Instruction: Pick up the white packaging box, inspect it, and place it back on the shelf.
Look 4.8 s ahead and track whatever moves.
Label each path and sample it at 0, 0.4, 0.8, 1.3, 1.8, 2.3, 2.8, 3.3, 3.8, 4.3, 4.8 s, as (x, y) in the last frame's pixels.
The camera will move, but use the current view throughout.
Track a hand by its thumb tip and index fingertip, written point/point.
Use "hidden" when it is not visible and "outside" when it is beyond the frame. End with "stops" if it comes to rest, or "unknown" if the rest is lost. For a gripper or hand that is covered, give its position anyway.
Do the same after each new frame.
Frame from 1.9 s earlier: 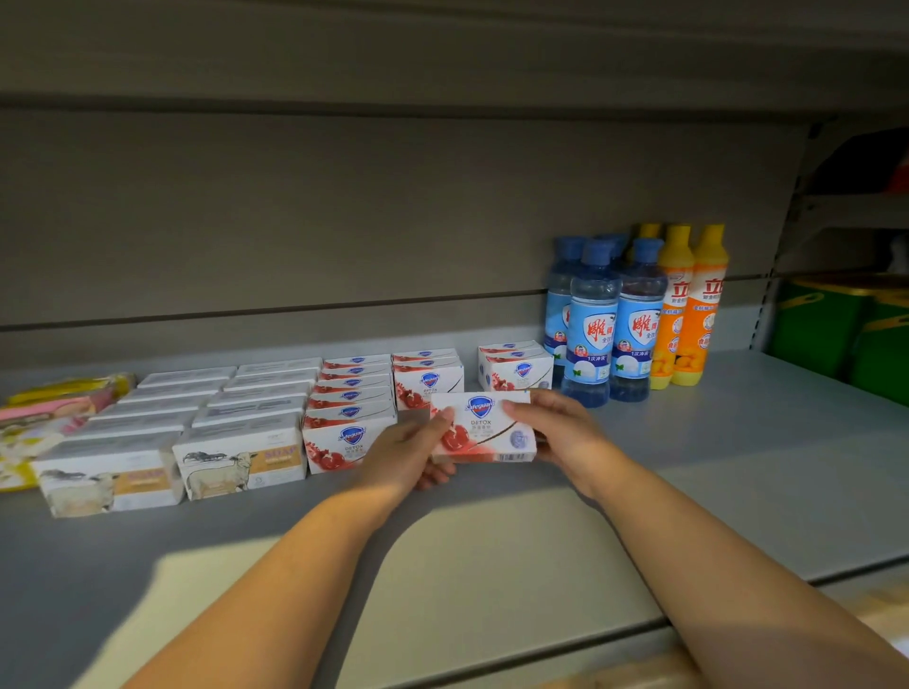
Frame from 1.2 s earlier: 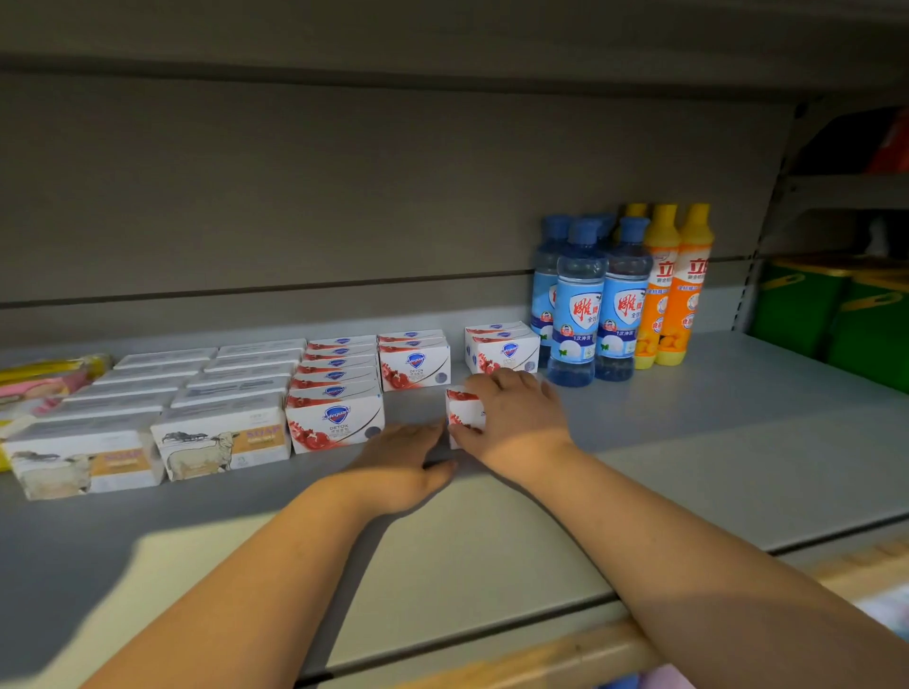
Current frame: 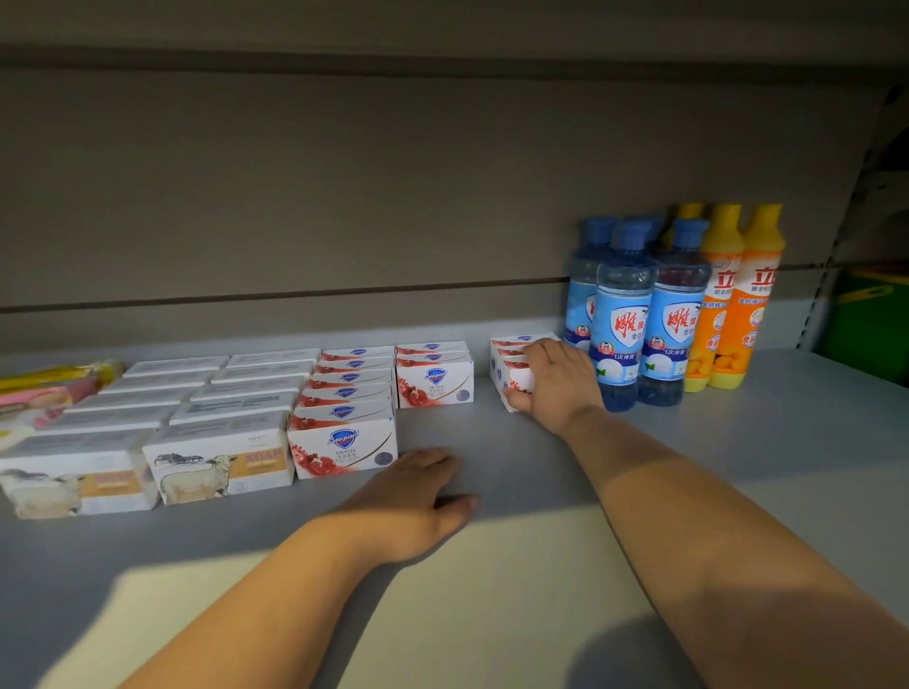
white soap box with pomegranate print: (435, 381) (435, 381) (429, 382) (445, 403) (483, 453) (475, 414) (477, 417) (500, 406) (496, 444) (456, 410) (492, 401)
left hand: (477, 491)/(466, 448) (475, 491)/(462, 443) (476, 492)/(461, 446) (465, 481)/(459, 470) (455, 431)/(452, 416) (445, 412)/(441, 406) (433, 400)/(444, 363) (466, 443)/(465, 383) (489, 471)/(468, 391) (438, 386)/(442, 406) (438, 373)/(458, 380)
right hand: (506, 384)/(526, 349) (492, 386)/(504, 345) (444, 404)/(437, 354) (459, 420)/(462, 377) (487, 440)/(492, 421) (488, 433)/(494, 412) (518, 423)/(487, 393) (504, 413)/(515, 390) (526, 389)/(485, 455) (468, 460)/(507, 353) (488, 419)/(507, 392)

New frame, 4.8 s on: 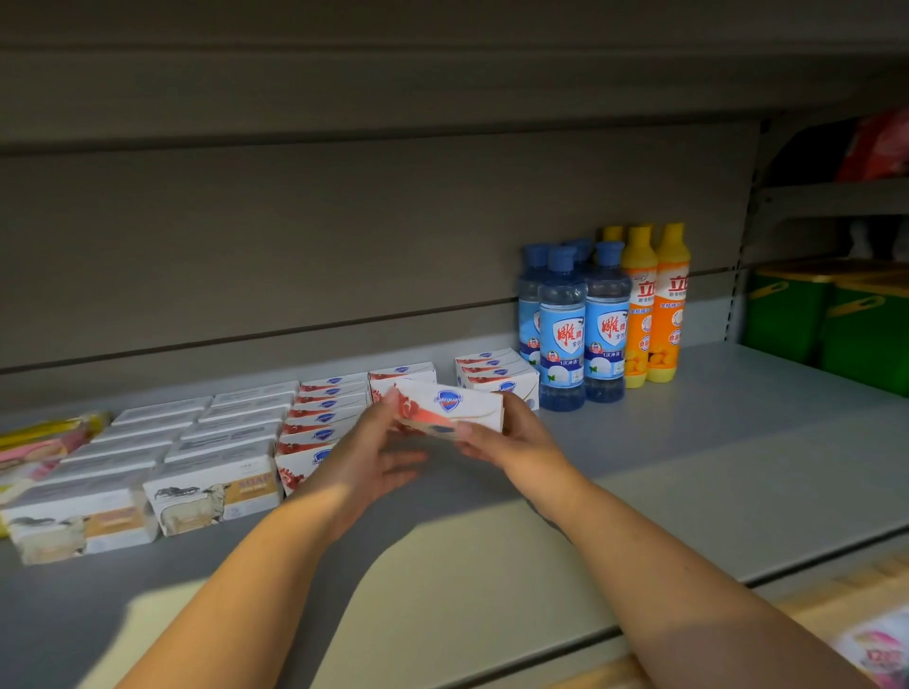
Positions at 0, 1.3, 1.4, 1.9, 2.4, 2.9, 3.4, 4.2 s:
white soap box with pomegranate print: (447, 409) (444, 429) (443, 434) (431, 426) (449, 430) (452, 458) (514, 437) (509, 407)
left hand: (401, 391)/(422, 395) (431, 437)/(457, 432) (408, 399)/(444, 415) (401, 405)/(423, 407) (416, 428)/(461, 483) (437, 441)/(428, 425) (440, 486)/(443, 461) (445, 485)/(451, 469)
right hand: (449, 426)/(465, 402) (421, 473)/(443, 394) (424, 476)/(442, 388) (429, 456)/(463, 379) (437, 464)/(457, 405) (435, 482)/(431, 417) (517, 444)/(507, 389) (516, 417)/(493, 366)

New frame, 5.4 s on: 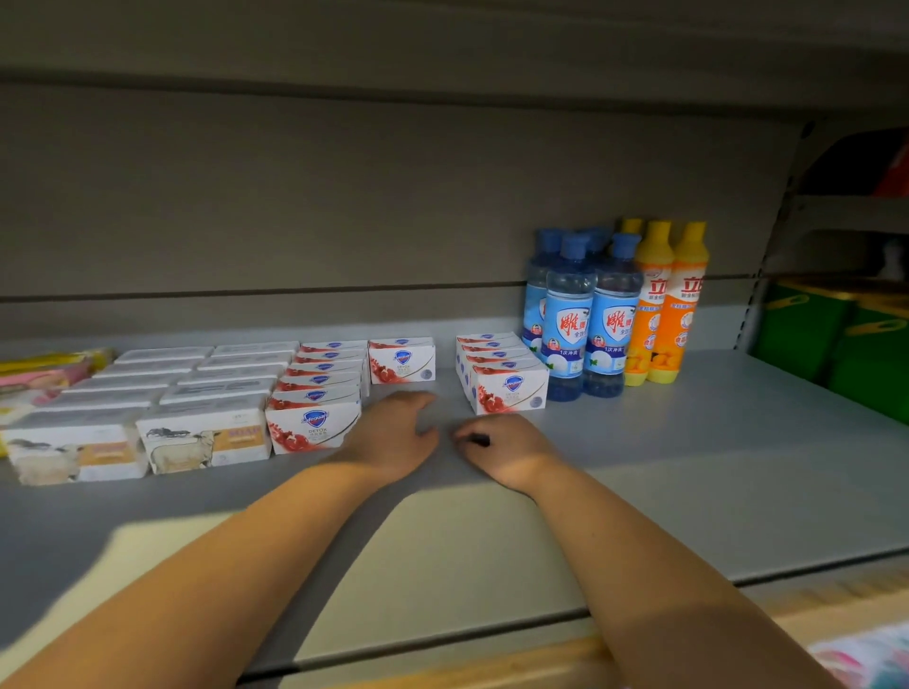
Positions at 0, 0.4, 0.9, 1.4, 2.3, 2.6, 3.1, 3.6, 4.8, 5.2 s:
white soap box with pomegranate print: (402, 361) (405, 357) (408, 363) (437, 399) (419, 420) (431, 400) (426, 394) (403, 413) (428, 392) (426, 395)
left hand: (431, 421)/(434, 389) (429, 373)/(413, 330) (410, 376)/(413, 341) (437, 375)/(433, 383) (408, 391)/(416, 414) (420, 415)/(416, 403) (388, 375)/(395, 379) (393, 395)/(396, 386) (408, 403)/(396, 359) (411, 389)/(401, 358)
right hand: (460, 442)/(446, 439) (480, 421)/(463, 420) (479, 417)/(463, 419) (476, 425)/(458, 409) (427, 413)/(433, 401) (439, 405)/(445, 386) (432, 399)/(438, 380) (410, 449)/(421, 378) (444, 404)/(476, 346) (427, 423)/(439, 382)

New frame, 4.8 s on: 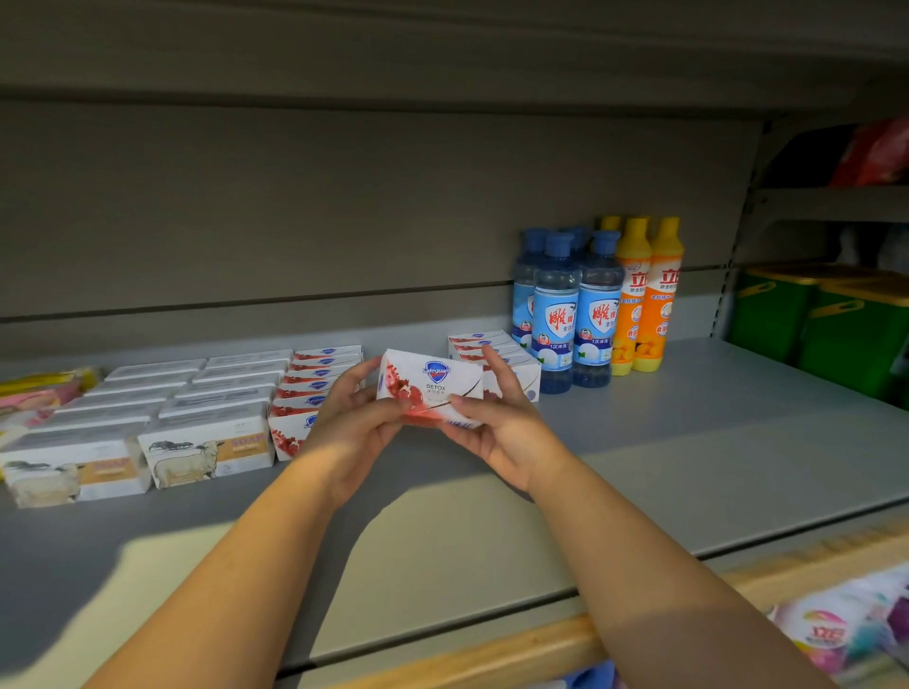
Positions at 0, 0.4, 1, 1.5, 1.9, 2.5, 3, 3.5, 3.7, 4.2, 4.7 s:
white soap box with pomegranate print: (430, 389) (429, 393) (453, 401) (438, 390) (418, 396) (445, 415) (478, 435) (511, 405) (511, 398) (511, 391) (520, 389)
left hand: (411, 401)/(396, 359) (414, 387)/(404, 357) (410, 425)/(424, 387) (406, 390)/(436, 405) (409, 408)/(447, 432) (429, 415)/(415, 396) (462, 479)/(467, 419) (442, 463)/(446, 440) (441, 463)/(447, 439) (440, 464)/(446, 435) (399, 420)/(411, 417)
right hand: (446, 401)/(472, 343) (430, 419)/(438, 380) (460, 410)/(470, 359) (426, 398)/(460, 340) (428, 391)/(434, 357) (449, 415)/(448, 385) (460, 431)/(468, 396) (476, 403)/(493, 368) (479, 393)/(498, 357) (474, 388)/(490, 357) (453, 424)/(442, 404)

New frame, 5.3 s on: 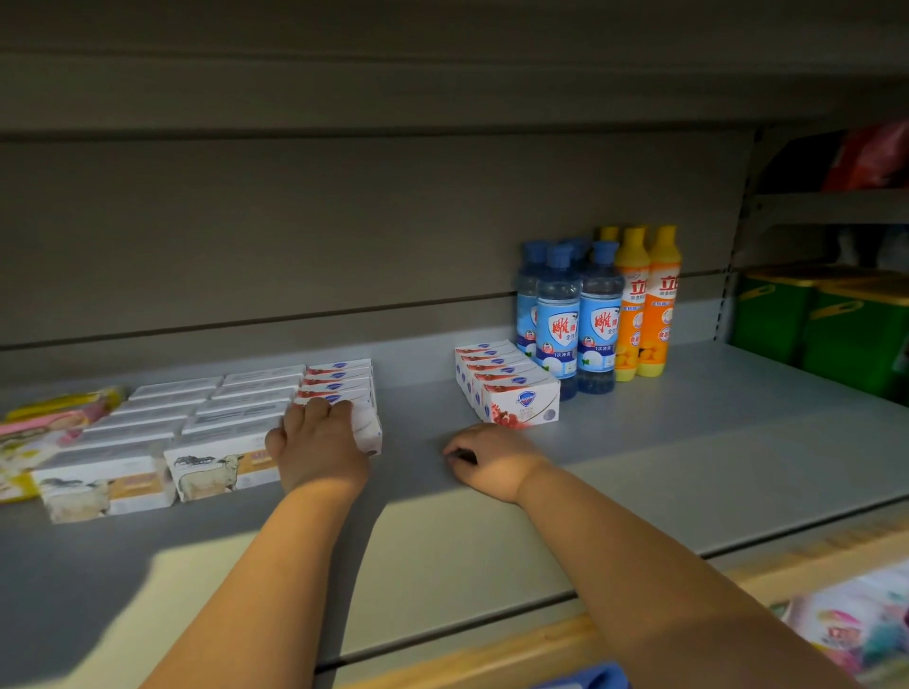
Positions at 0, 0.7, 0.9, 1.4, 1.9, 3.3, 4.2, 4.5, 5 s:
white soap box with pomegranate print: (337, 430) (427, 412) (444, 404) (424, 416) (436, 416) (425, 416) (424, 403) (435, 397) (430, 415)
left hand: (353, 445)/(345, 406) (407, 385)/(412, 402) (385, 375)/(415, 394) (400, 390)/(422, 392) (432, 404)/(418, 369) (411, 412)/(431, 427) (400, 383)/(423, 402) (379, 369)/(420, 382) (420, 413)/(423, 389)
right hand: (450, 458)/(442, 455) (431, 440)/(434, 421) (452, 427)/(455, 399) (437, 427)/(442, 391) (456, 398)/(449, 431) (426, 431)/(445, 377) (430, 433)/(436, 394) (462, 412)/(454, 379) (453, 420)/(447, 381)

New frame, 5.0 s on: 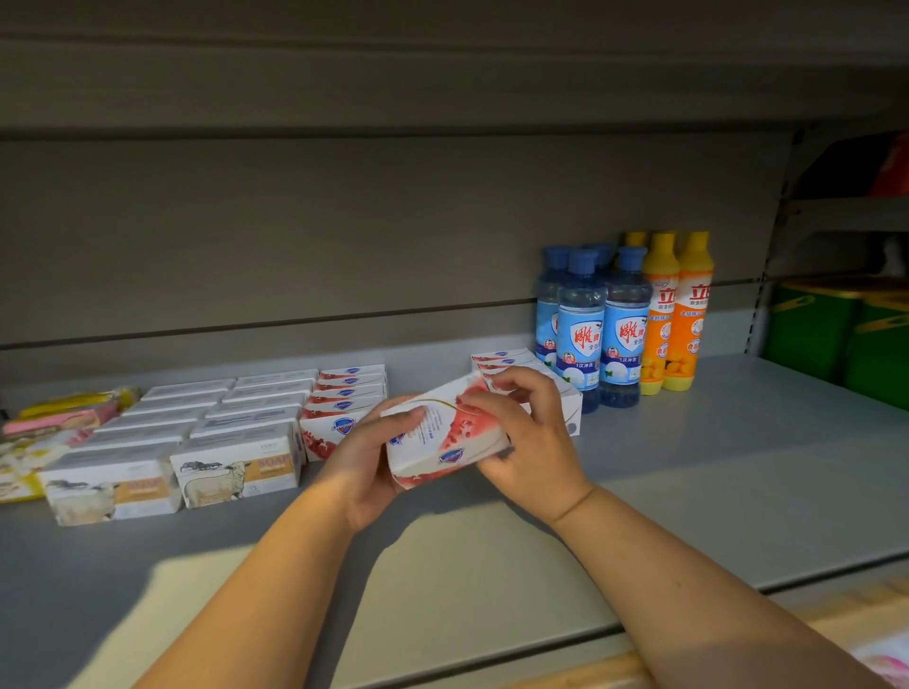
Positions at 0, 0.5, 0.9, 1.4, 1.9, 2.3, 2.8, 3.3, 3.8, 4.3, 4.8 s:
white soap box with pomegranate print: (445, 429) (456, 436) (444, 438) (449, 434) (453, 457) (444, 423) (432, 382) stops
white soap box with pomegranate print: (334, 429) (334, 429) (334, 429) (334, 429) (334, 429) (334, 429) (334, 429) (334, 429) (340, 432) (392, 443) (388, 461)
left hand: (434, 425)/(438, 400) (429, 406)/(441, 415) (431, 441)/(469, 468) (424, 405)/(426, 426) (439, 485)/(429, 480) (404, 495)/(411, 462) (384, 472)/(387, 476) (385, 475)/(392, 470) (383, 484)/(390, 461) (373, 486)/(358, 458) (381, 491)/(374, 430)
right hand: (469, 433)/(463, 392) (483, 400)/(481, 416) (467, 409)/(462, 383) (461, 429)/(471, 403) (454, 467)/(442, 416) (451, 431)/(439, 392) (450, 386)/(437, 353) (446, 386)/(434, 346) (370, 437)/(372, 401) (423, 436)/(431, 421) (422, 424)/(424, 431)

